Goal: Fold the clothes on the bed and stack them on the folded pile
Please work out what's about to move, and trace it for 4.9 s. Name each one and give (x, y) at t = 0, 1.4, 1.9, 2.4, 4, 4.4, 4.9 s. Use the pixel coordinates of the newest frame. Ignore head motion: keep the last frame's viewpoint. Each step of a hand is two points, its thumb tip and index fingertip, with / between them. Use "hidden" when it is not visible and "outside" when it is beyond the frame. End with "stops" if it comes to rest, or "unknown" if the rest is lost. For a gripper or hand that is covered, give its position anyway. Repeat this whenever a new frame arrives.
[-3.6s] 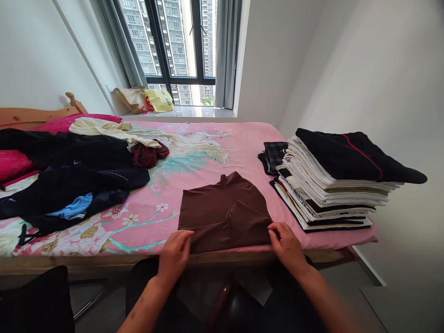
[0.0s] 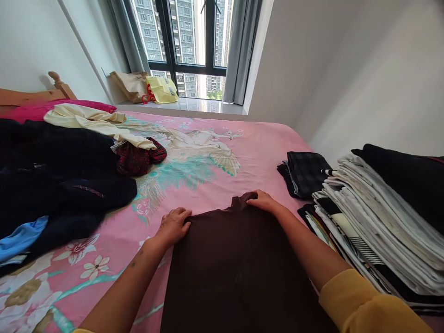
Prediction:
brown shirt: (236, 273) (242, 292) (238, 299) (241, 302) (244, 291) (237, 293) (243, 283)
left hand: (188, 221)/(192, 212) (181, 287)/(185, 282) (189, 305)/(195, 272) (94, 240)/(90, 223) (241, 291)/(226, 267) (173, 274)/(166, 262) (227, 281)/(231, 268)

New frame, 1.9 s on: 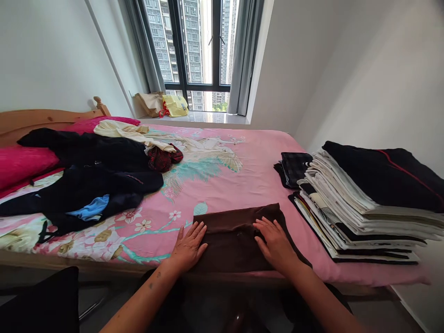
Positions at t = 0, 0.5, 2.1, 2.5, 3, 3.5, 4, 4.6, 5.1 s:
brown shirt: (237, 240) (240, 243) (242, 241) (237, 240) (241, 236) (236, 241) (234, 230) (232, 236) (235, 235)
left hand: (206, 244)/(209, 227) (152, 197)/(147, 190) (240, 237)/(230, 228) (195, 226)/(189, 222) (230, 227)/(233, 222) (269, 235)/(278, 226) (266, 217)/(268, 212) (265, 239)/(277, 233) (273, 235)/(280, 227)
right hand: (259, 237)/(252, 226) (270, 257)/(267, 246) (255, 224)/(247, 217) (253, 214)/(249, 215) (278, 206)/(278, 213) (289, 214)/(285, 213) (266, 232)/(257, 222) (271, 222)/(267, 210) (289, 201)/(285, 208)

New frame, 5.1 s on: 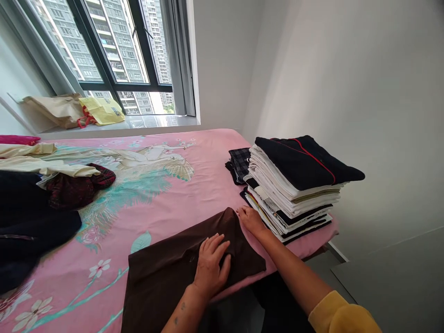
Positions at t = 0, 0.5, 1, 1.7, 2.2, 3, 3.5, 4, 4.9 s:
brown shirt: (186, 268) (189, 267) (190, 267) (191, 265) (190, 264) (191, 265) (189, 267) (193, 268) (193, 274)
left hand: (226, 254)/(231, 242) (222, 222)/(225, 213) (231, 227)/(222, 211) (228, 225)/(222, 210) (229, 226)/(222, 209) (234, 235)/(224, 212) (228, 232)/(223, 215) (134, 298)/(129, 282) (128, 316)/(130, 314)
right hand: (239, 206)/(237, 213) (236, 217)/(237, 221) (235, 213)/(232, 210) (235, 211)/(231, 210) (235, 206)/(232, 204) (231, 210)/(233, 206) (223, 217)/(221, 210) (212, 248)/(208, 233) (130, 315)/(132, 286)

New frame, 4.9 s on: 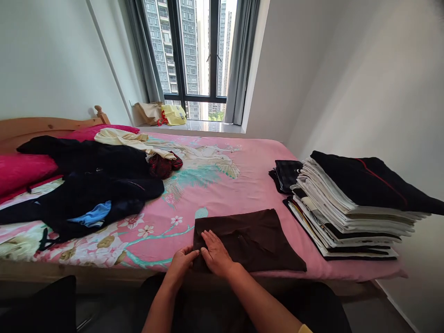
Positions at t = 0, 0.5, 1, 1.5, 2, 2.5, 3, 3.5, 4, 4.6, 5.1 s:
brown shirt: (243, 240) (246, 237) (270, 228) (272, 229) (268, 230) (270, 232) (263, 236) (266, 234) (266, 205) (254, 231) (251, 230)
left hand: (200, 247)/(198, 248) (203, 240)/(205, 233) (268, 230)/(261, 209) (281, 230)/(275, 214) (284, 234)/(275, 215) (280, 230)/(273, 216) (252, 222)/(242, 208) (264, 229)/(262, 221) (270, 220)/(280, 216) (240, 234)/(235, 221) (234, 199)/(235, 199)
right hand: (202, 246)/(201, 232) (203, 240)/(206, 225) (284, 229)/(260, 214) (299, 229)/(279, 217) (300, 225)/(281, 217) (296, 221)/(292, 213) (264, 232)/(266, 220) (269, 230)/(268, 220) (289, 209)/(277, 200) (269, 231)/(265, 224) (278, 213)/(272, 211)

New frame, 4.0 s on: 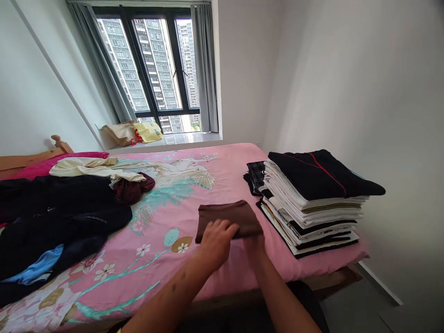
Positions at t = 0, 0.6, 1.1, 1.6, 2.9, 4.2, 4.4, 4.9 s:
brown shirt: (228, 220) (223, 249) stops
left hand: (227, 239)/(239, 231) (209, 256)/(205, 242) (204, 217)/(205, 217) unknown
right hand: (252, 219)/(243, 210) (237, 247)/(233, 239) (248, 223)/(244, 221) (245, 222)/(243, 220) (241, 221)/(242, 218) (243, 233)/(246, 237) (241, 228)/(245, 233) (237, 222)/(241, 226)

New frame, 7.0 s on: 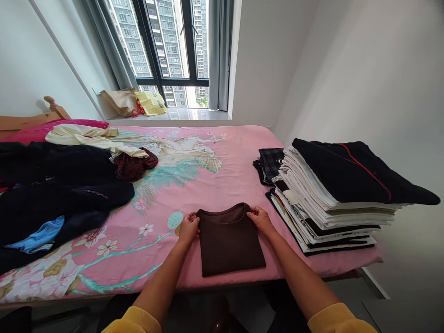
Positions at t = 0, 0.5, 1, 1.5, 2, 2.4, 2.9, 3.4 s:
brown shirt: (230, 240) (234, 241) (237, 238) (237, 237) (238, 237) (234, 239) stops
left hand: (199, 217)/(197, 213) (248, 202)/(242, 210) (250, 203)/(247, 203) (249, 206)/(247, 203) (248, 206)/(250, 204) (227, 225)/(231, 220) (231, 232)/(225, 213) (237, 243)/(231, 217)
right hand: (247, 212)/(246, 210) (250, 216)/(248, 211) (254, 222)/(252, 217) (259, 212)/(254, 206) (254, 209)/(249, 206) (255, 209)/(250, 208) (251, 207)/(252, 206) (253, 207)/(250, 204)

